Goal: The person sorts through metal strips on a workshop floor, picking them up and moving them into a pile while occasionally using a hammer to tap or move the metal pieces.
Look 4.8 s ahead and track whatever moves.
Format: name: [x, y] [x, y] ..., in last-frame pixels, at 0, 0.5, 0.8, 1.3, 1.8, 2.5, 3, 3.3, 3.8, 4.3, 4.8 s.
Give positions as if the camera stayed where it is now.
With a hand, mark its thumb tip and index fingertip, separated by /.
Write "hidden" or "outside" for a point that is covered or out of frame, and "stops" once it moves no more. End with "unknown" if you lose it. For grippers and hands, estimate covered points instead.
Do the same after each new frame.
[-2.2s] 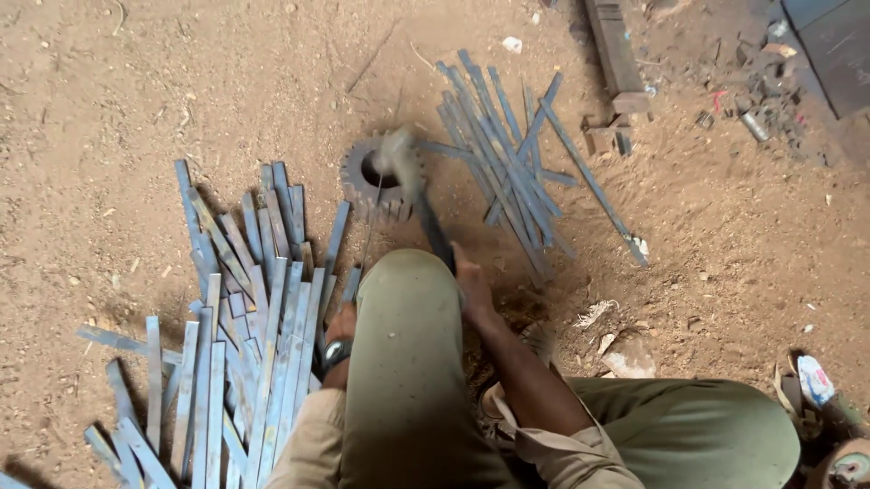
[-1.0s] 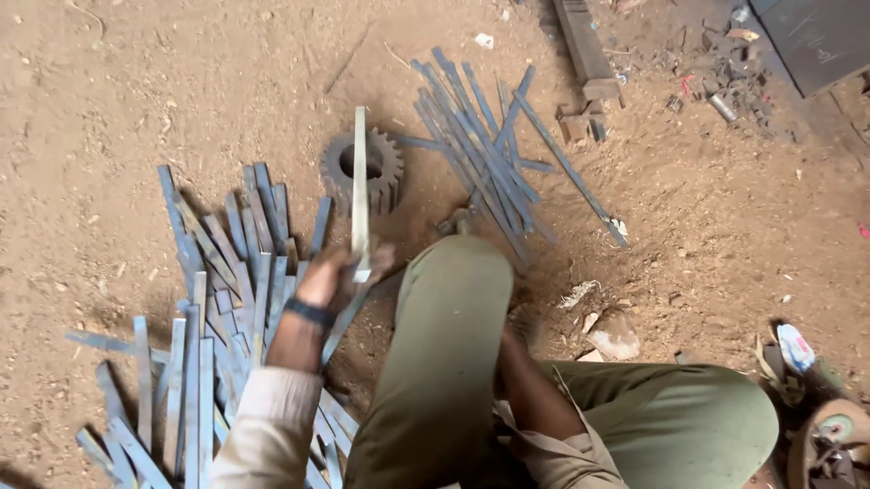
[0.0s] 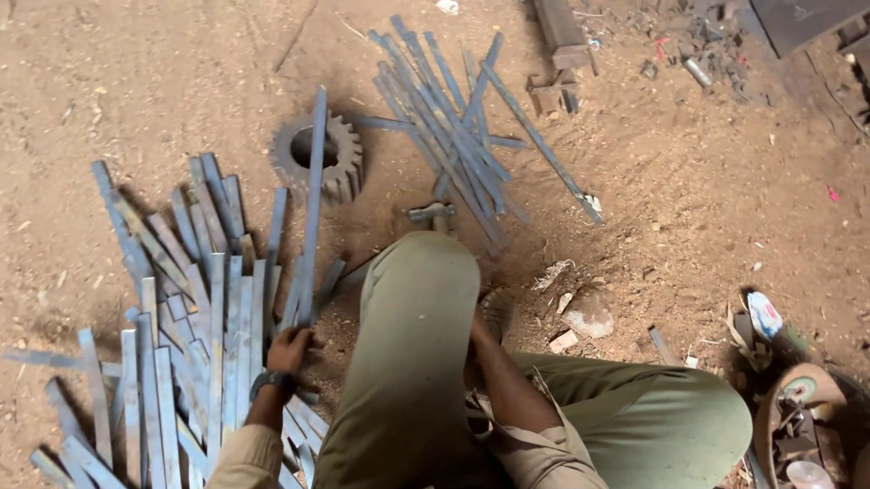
ball-peen hammer: [438, 221] [451, 213] [424, 212] [418, 203] [422, 210] [446, 229] [448, 226] [455, 263] [412, 153] [334, 141] [339, 96]
flat blue-grey metal strip: [313, 206] [424, 148] [494, 112] stops
flat blue-grey metal strip with yellowish marks: [256, 340] [256, 340] [256, 340] [256, 340] [234, 373] [339, 188] [342, 154] [337, 213] [313, 219] [312, 221] [314, 229]
left hand: [308, 323]/[309, 323] [408, 227]/[400, 220] [269, 382]/[206, 402] [252, 469]/[232, 458] [227, 470]/[224, 476] [338, 227]/[354, 232] [339, 213]/[342, 206] [312, 318]/[319, 324] [309, 322]/[323, 351] [312, 327]/[321, 352] [316, 338]/[325, 356]
right hand: [440, 298]/[449, 283] [448, 308]/[457, 297] [444, 314]/[451, 304] [442, 312]/[448, 305] [442, 312]/[447, 307] [434, 293]/[436, 291] [441, 295]/[442, 298] [447, 300]/[448, 308] [410, 239]/[426, 229] [360, 215]/[372, 188] [353, 196]/[372, 176]

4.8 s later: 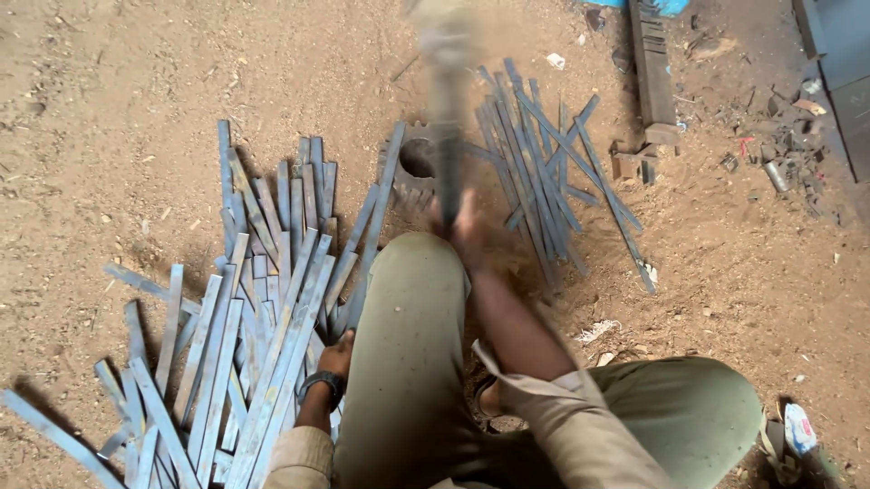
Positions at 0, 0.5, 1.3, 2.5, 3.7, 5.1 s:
ball-peen hammer: [447, 115] [485, 259] [496, 282] [503, 268] [513, 245] [515, 250]
flat blue-grey metal strip with yellowish marks: [375, 228] [387, 195] [390, 193] [385, 205] [412, 178] [415, 171]
left hand: [351, 330]/[351, 350] [359, 272]/[358, 294] [363, 274]/[362, 286] [353, 292]/[354, 308] [390, 246]/[394, 262] [410, 225]/[418, 226]
right hand: [433, 205]/[455, 191] [472, 300]/[490, 298] [478, 306]/[481, 318] [483, 304]/[490, 316] [495, 304]/[491, 306] [492, 312]/[486, 317]

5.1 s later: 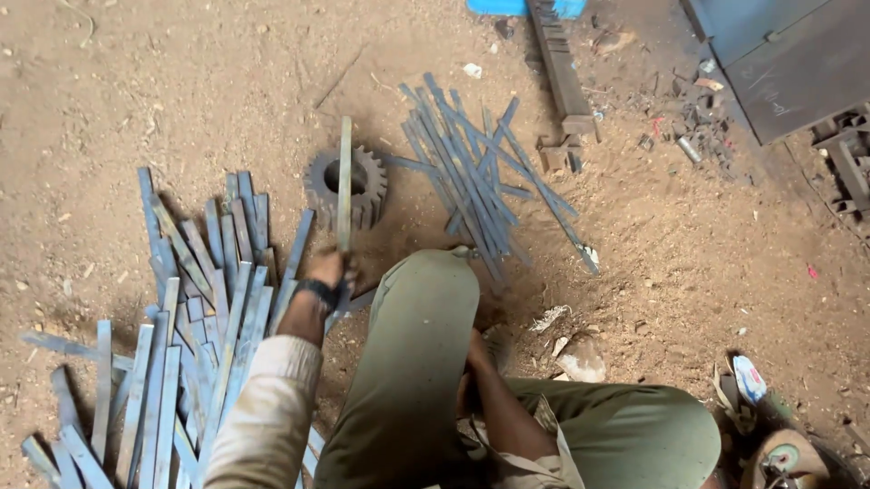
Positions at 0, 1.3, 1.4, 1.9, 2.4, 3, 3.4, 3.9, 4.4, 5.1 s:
ball-peen hammer: [464, 253] [442, 260] [431, 237] [338, 205] [366, 177] [369, 153] [362, 114] [363, 195] [440, 249] [442, 265]
flat blue-grey metal strip with yellowish marks: [345, 190] [318, 141] [322, 134] [318, 133] [317, 141] [316, 211] [308, 257] [304, 281] [318, 200] [327, 183]
left hand: [347, 249]/[356, 249] [312, 236]/[317, 251] [316, 228]/[318, 245] [318, 228]/[321, 247] [321, 240]/[324, 255] [310, 314]/[314, 327] [301, 369]/[306, 389] [295, 399]/[291, 417] [306, 262]/[329, 272] [322, 243]/[333, 259]
right hand: [449, 319]/[445, 324] [446, 313]/[452, 313] [434, 301]/[441, 296] [362, 253]/[373, 240] [368, 238]/[385, 224] [371, 232]/[381, 226] [360, 211]/[376, 207] [390, 252]/[388, 251] [422, 308]/[430, 309] [434, 313]/[443, 316]

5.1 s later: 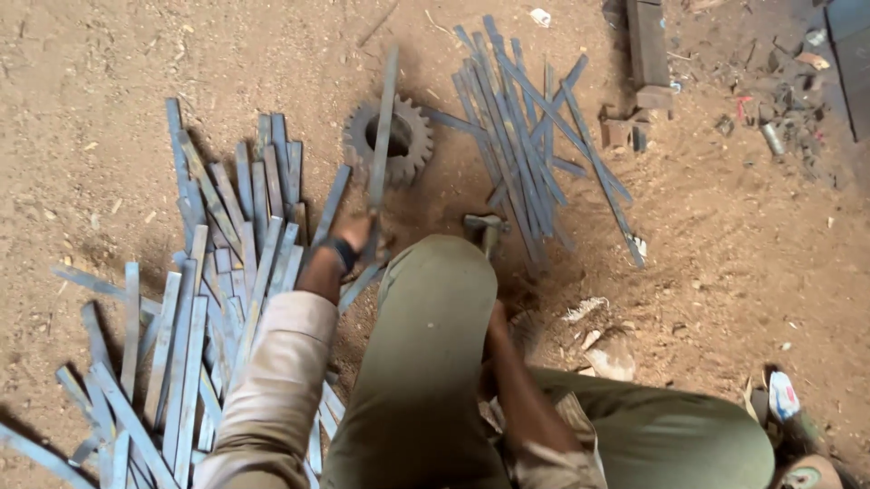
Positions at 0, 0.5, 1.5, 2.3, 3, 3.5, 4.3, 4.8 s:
ball-peen hammer: [488, 242] [461, 148] [514, 220] [510, 241] [503, 189] [482, 190] [496, 224] [492, 215]
flat blue-grey metal strip with yellowish marks: [382, 140] [391, 124] [414, 133] [395, 143] [400, 93] [400, 94] [415, 115] [408, 119]
left hand: [370, 206]/[380, 225] [377, 220]/[378, 237] [409, 166]/[425, 171] [384, 164]/[419, 176] [393, 184]/[391, 200] [391, 188]/[393, 211] [416, 141]/[442, 162] [394, 219]/[371, 211]
right hand: [474, 291]/[480, 294] [444, 222]/[456, 202] [480, 276]/[477, 267] [483, 293]/[494, 301] [488, 300]/[488, 297] [491, 283]/[493, 277] [476, 290]/[491, 290] [482, 282]/[481, 282]

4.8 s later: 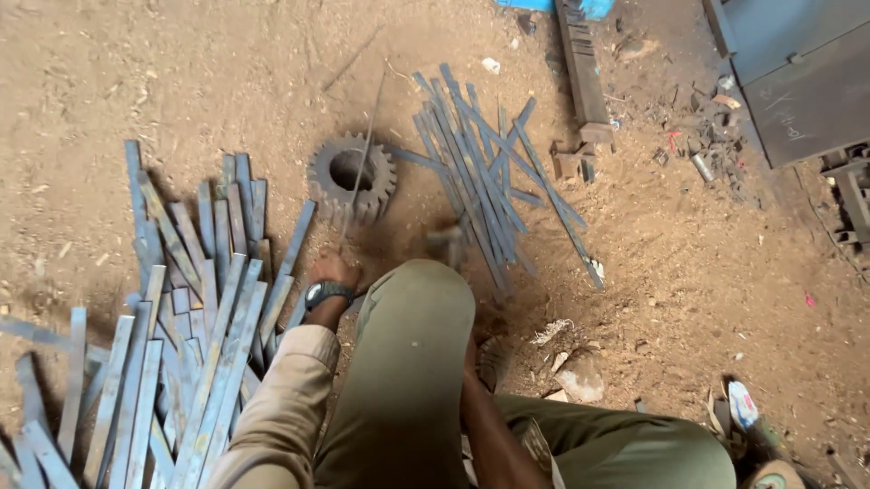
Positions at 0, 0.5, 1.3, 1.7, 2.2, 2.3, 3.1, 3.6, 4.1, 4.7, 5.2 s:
ball-peen hammer: [450, 251] [485, 220] [456, 123] [342, 169] [447, 278] [455, 276] [449, 274] [480, 216] [373, 149] [378, 159] [367, 184]
flat blue-grey metal strip with yellowish marks: [362, 163] [364, 153] [327, 170] [322, 164] [340, 191] [340, 185] [332, 184] [343, 125] [340, 158] [333, 204] [311, 265]
left hand: [352, 261]/[329, 254] [345, 245]/[340, 259] [319, 263]/[337, 286] [319, 260]/[338, 286] [340, 279]/[325, 282] [343, 272]/[335, 271] [326, 219]/[346, 225] [325, 209]/[328, 230] [329, 228]/[334, 246] [320, 289]/[324, 305] [298, 377]/[304, 396]
right hand: [445, 318]/[444, 318] [459, 261]/[444, 260] [431, 231]/[463, 209] [378, 250]/[391, 205] [449, 332]/[465, 306] [456, 328]/[467, 309] [438, 310]/[440, 314] [427, 262]/[443, 248] [388, 237]/[408, 209] [386, 240]/[400, 214] [381, 235]/[394, 212]

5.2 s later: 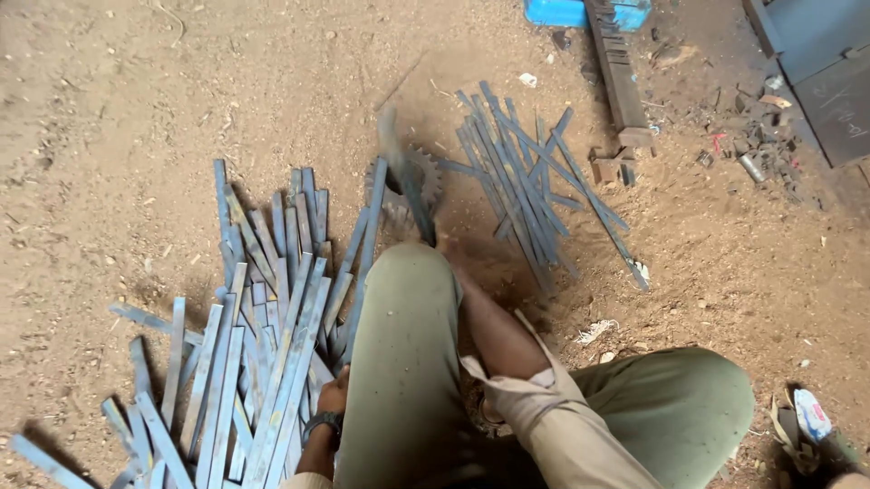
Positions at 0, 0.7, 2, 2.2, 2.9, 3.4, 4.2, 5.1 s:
ball-peen hammer: [411, 187] [498, 298] [498, 305] [488, 275] [406, 202] [432, 123] [502, 262] [493, 279]
flat blue-grey metal strip with yellowish marks: [363, 265] [390, 77] [387, 195] [380, 193] [372, 241] [365, 251] [392, 209] [382, 171]
left hand: [349, 361]/[353, 383] [360, 184]/[359, 185] [377, 218]/[391, 222] [364, 260]/[369, 278] [366, 325]/[364, 337] [352, 374]/[349, 377] [388, 247]/[406, 260] [370, 245]/[378, 266]
right hand: [421, 230]/[433, 212] [487, 308]/[480, 314] [493, 324]/[479, 332] [485, 325]/[481, 332] [417, 263]/[427, 257] [418, 207]/[429, 196] [479, 315]/[470, 317] [480, 327]/[479, 334]

